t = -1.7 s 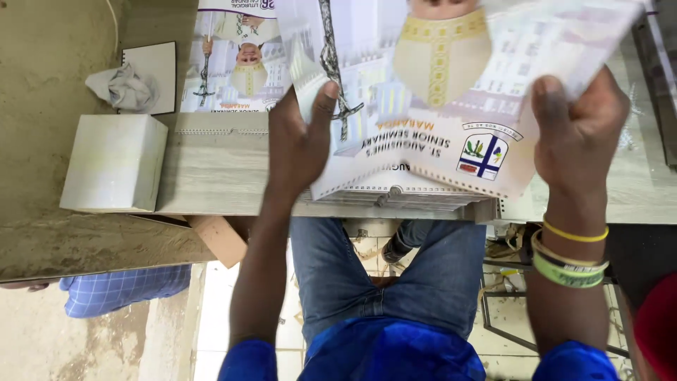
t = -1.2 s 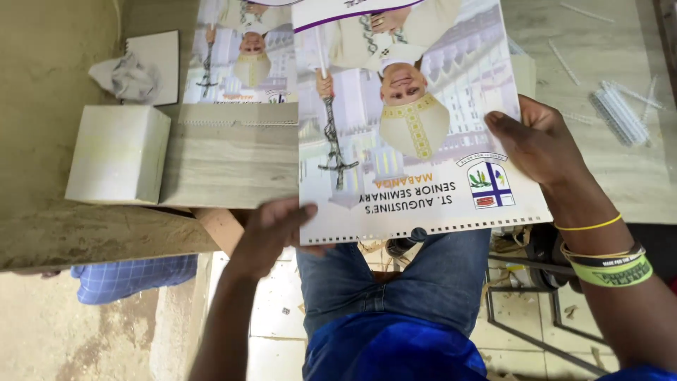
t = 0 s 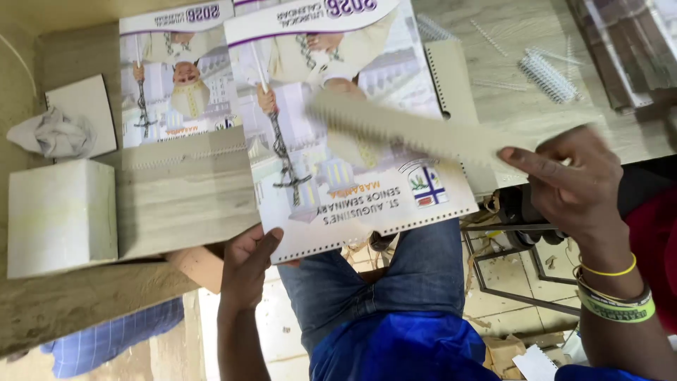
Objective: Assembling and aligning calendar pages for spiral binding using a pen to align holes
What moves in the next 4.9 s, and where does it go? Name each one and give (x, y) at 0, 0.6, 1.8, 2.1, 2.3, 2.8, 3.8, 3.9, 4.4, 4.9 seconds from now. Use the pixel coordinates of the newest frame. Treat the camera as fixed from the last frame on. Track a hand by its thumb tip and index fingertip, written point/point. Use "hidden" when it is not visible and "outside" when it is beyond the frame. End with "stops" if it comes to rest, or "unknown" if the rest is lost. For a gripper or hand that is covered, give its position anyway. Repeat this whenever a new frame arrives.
2026 liturgical calendar page set: (344, 111) (335, 104) (336, 104) (335, 104) (335, 103) (338, 105) (341, 109) (341, 107) (338, 97) (332, 105)
punched grey cardboard strip: (413, 132) (377, 214) (379, 213) (403, 197) (400, 199) (380, 209) (375, 215) stops
white binding wire piece: hidden hidden hidden hidden hidden hidden hidden hidden (487, 13) (374, 246)
left hand: (278, 230)/(292, 219) (272, 236)/(290, 229) (267, 238)/(290, 229) (276, 241)/(293, 228) (277, 242)/(292, 227) (267, 245)/(289, 233) (278, 248)/(293, 237) (277, 247)/(293, 244) (281, 244)/(295, 230) (283, 240)/(298, 229)
right hand: (542, 145)/(514, 146) (491, 209)/(483, 204) (488, 177)/(478, 179) (508, 168)/(504, 168) (504, 166)/(502, 169) (492, 177)/(484, 177) (553, 51)/(543, 54) (525, 40)/(516, 42) (486, 20)/(501, 30) (344, 265)/(359, 272)

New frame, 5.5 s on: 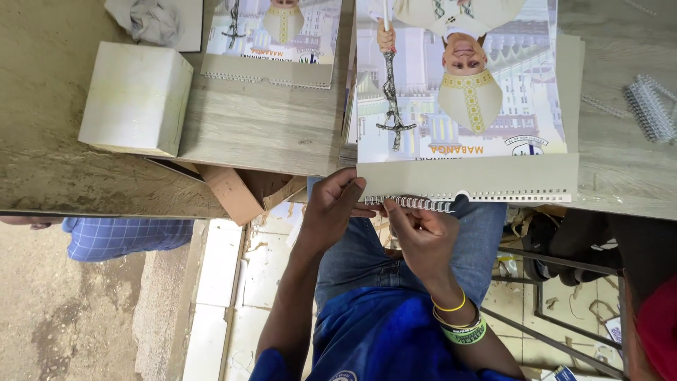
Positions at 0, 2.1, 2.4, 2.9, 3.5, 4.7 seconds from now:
2026 liturgical calendar page set: (461, 64) (458, 60) (464, 52) (451, 54) (459, 52) (465, 58)
white binding wire piece: (408, 202) (409, 195) (419, 192) (400, 183) (405, 186) (401, 189)
left hand: (362, 179)/(375, 173) (375, 188)/(372, 187) (374, 182)/(372, 181) (367, 178)/(364, 174) (371, 179)/(369, 171) (409, 187)/(415, 200)
right hand: (387, 202)/(397, 230) (432, 373)/(429, 378) outside outside (412, 237)/(398, 232) (552, 199)/(501, 219)

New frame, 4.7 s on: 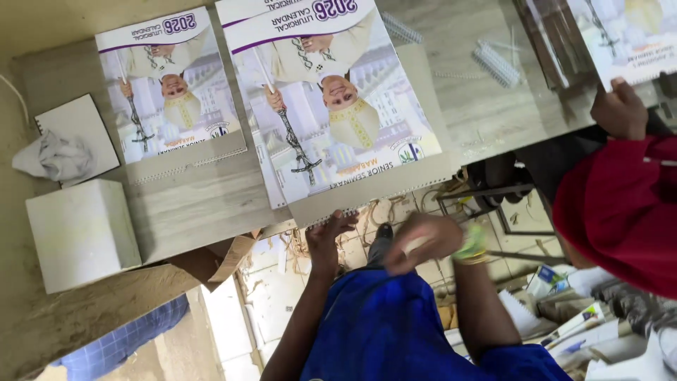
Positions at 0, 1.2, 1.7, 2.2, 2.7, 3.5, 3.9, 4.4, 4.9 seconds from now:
2026 liturgical calendar page set: (338, 101) (343, 106) (342, 99) (342, 95) (333, 118) (170, 89) stops
punched grey cardboard strip: (370, 190) (375, 177) (373, 178) (372, 183) (337, 205) (182, 148) stops
white binding wire piece: (336, 215) (338, 207) (337, 207) (334, 211) (296, 225) (146, 166) (147, 169) (153, 172) (153, 172)
white binding wire piece: hidden (410, 182) (420, 177) (418, 179) (387, 224) (219, 149) (217, 147) (213, 153) (213, 153)
2026 liturgical calendar page set: (254, 10) (254, 10) (254, 10) (254, 10) (254, 10) (254, 10) (254, 10) (254, 10) (327, 83)
left hand: (341, 211)/(351, 218) (373, 183)/(387, 197) (384, 199)/(383, 205) (390, 197)/(384, 193) (316, 218)/(326, 212) (163, 159)/(155, 168) (160, 154)/(154, 166) (387, 183)/(382, 153) (379, 175)/(375, 162)
right hand: (430, 193)/(411, 212) (405, 189)/(392, 191) (417, 181)/(409, 191) (437, 160)/(435, 174) (392, 211)/(395, 243) (310, 277)/(301, 281) (348, 263)/(337, 259) (365, 243)/(351, 237) (437, 159)/(429, 160)

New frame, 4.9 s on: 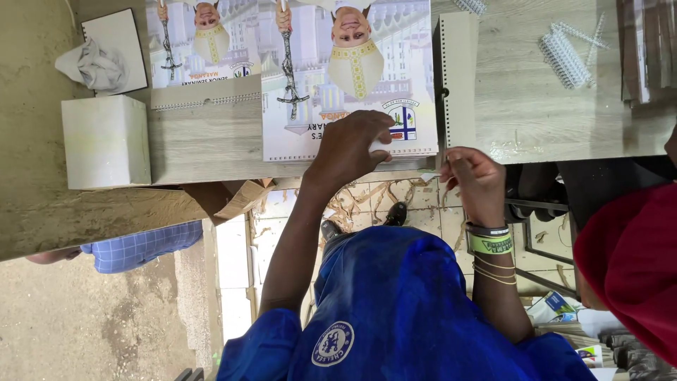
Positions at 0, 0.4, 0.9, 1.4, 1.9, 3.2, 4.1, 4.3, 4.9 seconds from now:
2026 liturgical calendar page set: (349, 48) (350, 47) (345, 44) (342, 40) (347, 41) (349, 75) (349, 77) (346, 76) (350, 71)
punched grey cardboard strip: (460, 87) (460, 87) (460, 87) (460, 87) (460, 87) (460, 88) (398, 133) (398, 151) (366, 175)
left hand: (388, 160)/(386, 145) (406, 156)/(399, 137) (396, 150)/(388, 135) (353, 136)/(353, 140) (337, 211)/(357, 201) (299, 187)/(305, 176) (300, 188)/(312, 181) (286, 187)/(282, 205) (282, 186)/(275, 207)
right hand: (455, 157)/(446, 156) (450, 144)/(442, 131) (440, 146)/(428, 133) (439, 100)/(400, 96) (425, 124)/(412, 103) (457, 171)/(461, 140) (485, 177)/(466, 163) (482, 171)/(479, 172) (456, 171)/(448, 174)

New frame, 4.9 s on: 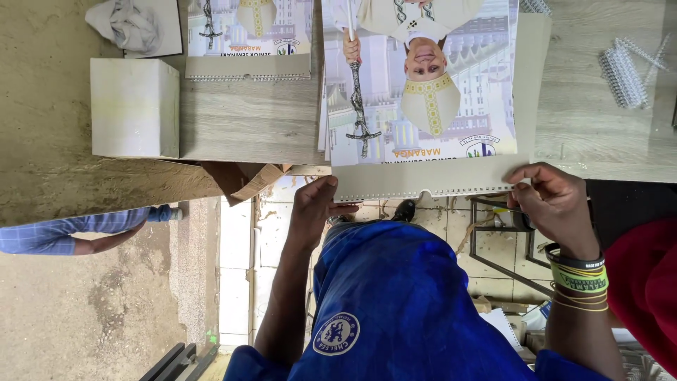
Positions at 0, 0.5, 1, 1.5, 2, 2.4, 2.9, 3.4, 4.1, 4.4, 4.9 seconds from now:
white binding wire piece: hidden hidden outside outside outside outside outside (614, 115) (368, 199) (373, 195) (380, 187)
left hand: (335, 180)/(326, 201) (337, 181)/(335, 201) (337, 179)/(347, 189) (333, 181)/(339, 192) (331, 176)/(338, 182) (331, 178)/(339, 188) (335, 176)/(347, 175) (335, 173)/(342, 181) (342, 174)/(354, 174) (347, 184)/(356, 171) (351, 185)/(356, 178)
right hand: (522, 184)/(512, 186) (541, 163)/(529, 162) (638, 65)/(660, 39) (642, 57)/(653, 61) (657, 44)/(660, 52) (637, 40)/(673, 30) outside (579, 107)/(576, 112) (359, 192)/(358, 186) (358, 191)/(361, 191) (393, 180)/(390, 192)

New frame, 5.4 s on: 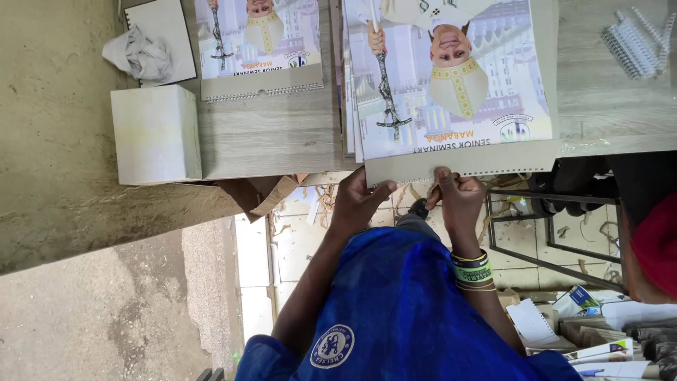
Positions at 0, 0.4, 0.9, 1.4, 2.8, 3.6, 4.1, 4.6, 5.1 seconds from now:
punched grey cardboard strip: (460, 162) (453, 168) (450, 167) (445, 170) (438, 172) (458, 166) stops
white binding wire piece: (407, 181) (404, 185) (405, 185) (402, 185) (394, 187) (410, 185) stops
small bunch of white binding wires: outside outside outside outside (564, 67) stops
white binding wire piece: hidden hidden hidden hidden hidden (615, 128) (518, 186) (510, 180) (517, 177)
left hand: (393, 182)/(389, 175) (400, 188)/(405, 184) (399, 181)/(402, 191) (398, 182)/(401, 190) (389, 188)/(391, 194) (441, 179)/(442, 184) (453, 169)/(463, 181) (460, 168)/(468, 177) (477, 176)/(473, 182)
right hand: (443, 167)/(443, 189) (533, 220)/(506, 233) outside outside (608, 102)/(606, 95) (627, 131)/(604, 152) (503, 179)/(501, 183) (496, 169)/(498, 177) (527, 178)/(523, 200)

